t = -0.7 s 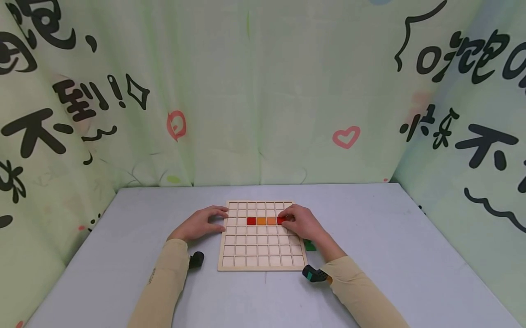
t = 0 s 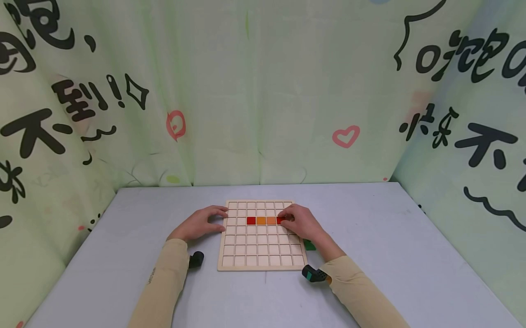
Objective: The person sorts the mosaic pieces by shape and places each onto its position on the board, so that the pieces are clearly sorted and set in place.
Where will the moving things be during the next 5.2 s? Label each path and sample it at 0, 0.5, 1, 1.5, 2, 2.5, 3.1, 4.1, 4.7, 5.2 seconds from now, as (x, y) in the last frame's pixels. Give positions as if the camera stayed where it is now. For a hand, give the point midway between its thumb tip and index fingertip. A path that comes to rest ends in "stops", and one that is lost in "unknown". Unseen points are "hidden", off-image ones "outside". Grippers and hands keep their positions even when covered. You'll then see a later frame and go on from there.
right hand: (286, 218) (286, 218) (291, 215) (310, 215) (318, 222) (320, 230) (318, 239) (317, 243) (319, 244) (321, 247)

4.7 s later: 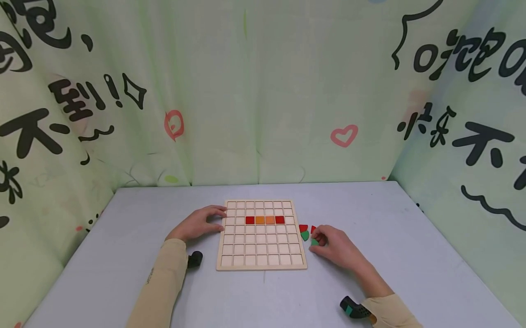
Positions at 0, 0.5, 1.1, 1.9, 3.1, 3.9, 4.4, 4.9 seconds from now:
green quarter-circle mosaic tile: (315, 242) (315, 248) (315, 247) (314, 246) (302, 232) (310, 245) (310, 245) (294, 226)
right hand: (317, 243) (319, 246) (319, 245) (319, 245) (308, 232) (316, 243) (316, 242) (300, 225)

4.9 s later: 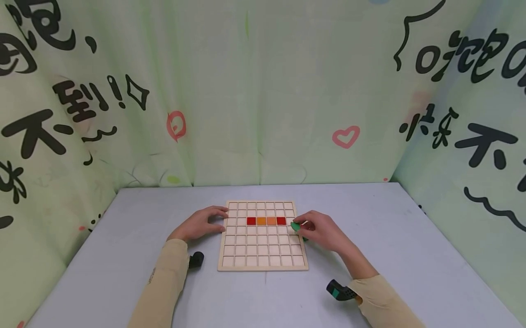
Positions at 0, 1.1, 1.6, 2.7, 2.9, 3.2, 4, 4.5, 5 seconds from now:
green quarter-circle mosaic tile: (295, 227) (253, 231) stops
right hand: (301, 226) (259, 230) (259, 229) (259, 228) (258, 228) (259, 228) (258, 228) (273, 221) (303, 222)

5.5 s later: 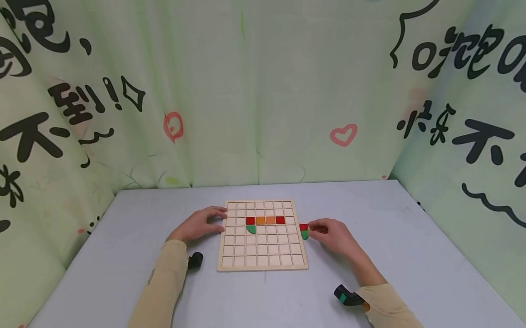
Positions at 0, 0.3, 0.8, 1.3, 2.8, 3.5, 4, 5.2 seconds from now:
green quarter-circle mosaic tile: (305, 234) (304, 234) (305, 233) (306, 235) (308, 236) (302, 232) (297, 229) (281, 227)
right hand: (315, 228) (314, 230) (312, 231) (314, 231) (316, 235) (308, 231) (303, 229) (287, 227)

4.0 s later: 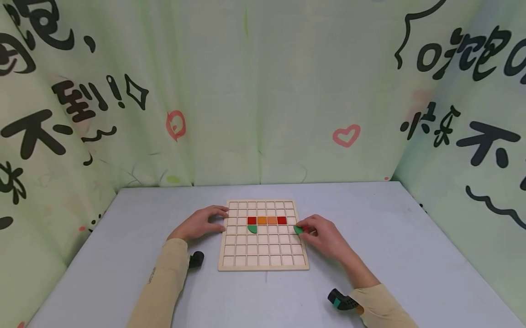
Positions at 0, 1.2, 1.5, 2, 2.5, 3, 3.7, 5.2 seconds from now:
green quarter-circle mosaic tile: (298, 230) (282, 228) (278, 227) (269, 228) (263, 229) stops
right hand: (305, 229) (289, 227) (285, 227) (275, 228) (269, 229) (269, 228) (269, 227) (302, 221)

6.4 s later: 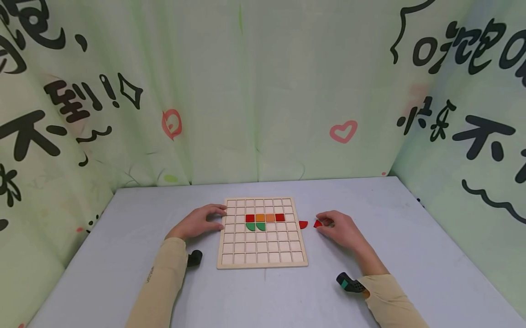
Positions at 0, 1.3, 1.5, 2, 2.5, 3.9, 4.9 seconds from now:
red quarter-circle mosaic tile: (318, 223) (318, 220) (318, 221) (318, 221) (310, 226) (312, 226) (290, 225)
right hand: (324, 221) (323, 219) (324, 221) (320, 219) (317, 224) (318, 224) (297, 224)

